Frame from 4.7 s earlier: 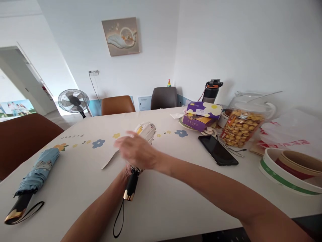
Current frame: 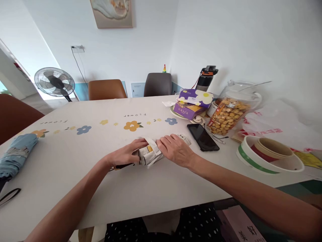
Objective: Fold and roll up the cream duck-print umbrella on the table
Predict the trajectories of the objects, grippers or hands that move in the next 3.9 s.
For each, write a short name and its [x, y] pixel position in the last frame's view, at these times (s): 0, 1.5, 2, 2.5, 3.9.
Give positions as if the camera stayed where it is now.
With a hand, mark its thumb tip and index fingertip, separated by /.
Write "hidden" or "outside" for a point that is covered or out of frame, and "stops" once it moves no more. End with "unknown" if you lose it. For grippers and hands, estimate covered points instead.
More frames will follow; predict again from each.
cream duck-print umbrella: [152, 152] [152, 163] [153, 158] [149, 158] [150, 157]
left hand: [139, 159]/[152, 147] [143, 163]/[147, 164] [145, 157]/[149, 158] [146, 166]/[143, 159] [145, 159]/[146, 151]
right hand: [163, 145]/[159, 142] [160, 171]/[156, 162] [161, 166]/[158, 160] [157, 151]/[151, 148] [157, 160]/[155, 154]

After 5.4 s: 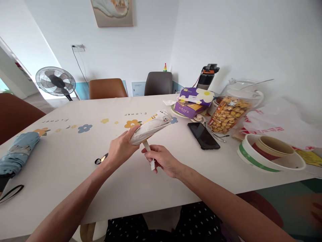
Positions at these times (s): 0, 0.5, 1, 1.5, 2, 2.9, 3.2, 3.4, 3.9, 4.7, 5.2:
cream duck-print umbrella: [141, 134] [144, 145] [145, 147] [144, 147] [144, 147] [141, 143] [141, 135] [143, 139] [152, 141] [129, 129] [129, 128]
left hand: [135, 142]/[140, 128] [138, 149]/[146, 137] [139, 147]/[145, 140] [136, 147]/[144, 141] [135, 148]/[142, 140] [137, 148]/[140, 135] [135, 142]/[137, 129] [140, 146]/[140, 129] [149, 144]/[152, 150] [131, 133]/[129, 137] [134, 135]/[129, 137]
right hand: [146, 154]/[144, 154] [150, 146]/[145, 141] [149, 153]/[145, 145] [146, 142]/[148, 145] [146, 139]/[149, 144] [148, 132]/[149, 130] [147, 135]/[145, 137] [147, 132]/[147, 129] [163, 121]/[155, 127] [153, 127]/[151, 132] [138, 121]/[137, 127]

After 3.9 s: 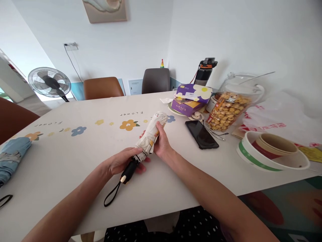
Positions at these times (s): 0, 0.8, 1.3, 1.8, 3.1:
cream duck-print umbrella: [147, 143] [123, 130] [123, 129] [125, 130] [109, 120]
left hand: [142, 147]/[147, 153] [125, 135]/[123, 139] [128, 136]/[124, 139] [129, 141]/[127, 138] [114, 129]/[118, 132]
right hand: [158, 121]/[149, 128] [148, 128]/[146, 132] [133, 122]/[132, 127] [131, 127]/[131, 128] [138, 122]/[139, 122]

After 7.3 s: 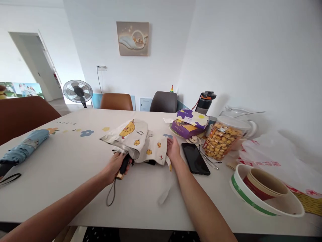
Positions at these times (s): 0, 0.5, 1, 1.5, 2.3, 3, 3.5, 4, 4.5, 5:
cream duck-print umbrella: [134, 142] [131, 138] [133, 142] [127, 142] [130, 143] stops
left hand: [129, 152]/[127, 157] [123, 145]/[124, 149] [132, 150]/[133, 155] [128, 150]/[129, 151] [129, 150]/[133, 156] [132, 152]/[137, 158] [132, 153]/[135, 158] [133, 152]/[136, 158] [135, 156]/[137, 162] [137, 156]/[136, 163]

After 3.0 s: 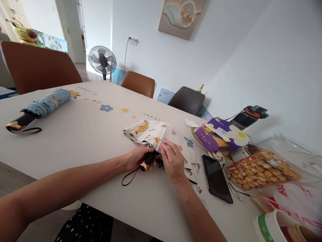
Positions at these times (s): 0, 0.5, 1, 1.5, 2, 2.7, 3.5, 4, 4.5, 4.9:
left hand: [154, 148]/[157, 157] [153, 149]/[155, 155] [155, 148]/[157, 156] [156, 154]/[157, 162] [159, 155]/[157, 162] [158, 145]/[158, 157] [149, 142]/[150, 148] [150, 143]/[151, 149] [151, 145]/[153, 149] [150, 146]/[152, 148]
right hand: [162, 149]/[158, 144] [160, 151]/[155, 145] [165, 147]/[162, 141] [169, 144]/[167, 139] [163, 146]/[160, 143] [163, 152]/[158, 140] unknown

